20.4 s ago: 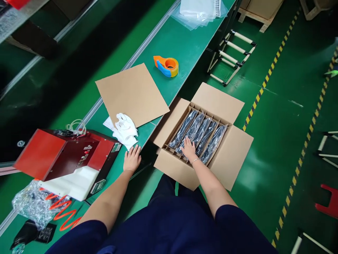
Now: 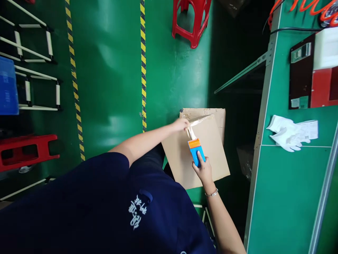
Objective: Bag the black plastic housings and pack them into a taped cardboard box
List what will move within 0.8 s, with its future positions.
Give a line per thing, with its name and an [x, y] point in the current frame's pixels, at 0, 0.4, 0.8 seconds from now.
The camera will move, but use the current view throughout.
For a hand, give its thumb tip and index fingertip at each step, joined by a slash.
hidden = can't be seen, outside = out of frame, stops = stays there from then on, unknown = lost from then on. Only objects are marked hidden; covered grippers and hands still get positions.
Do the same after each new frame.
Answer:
orange and blue tape dispenser: [196, 152] [191, 138] [191, 138]
left hand: [189, 127]/[188, 127] [185, 113]/[183, 114] [185, 120]/[185, 121]
right hand: [194, 162]/[197, 152] [189, 147]/[191, 137] [188, 146]/[192, 136]

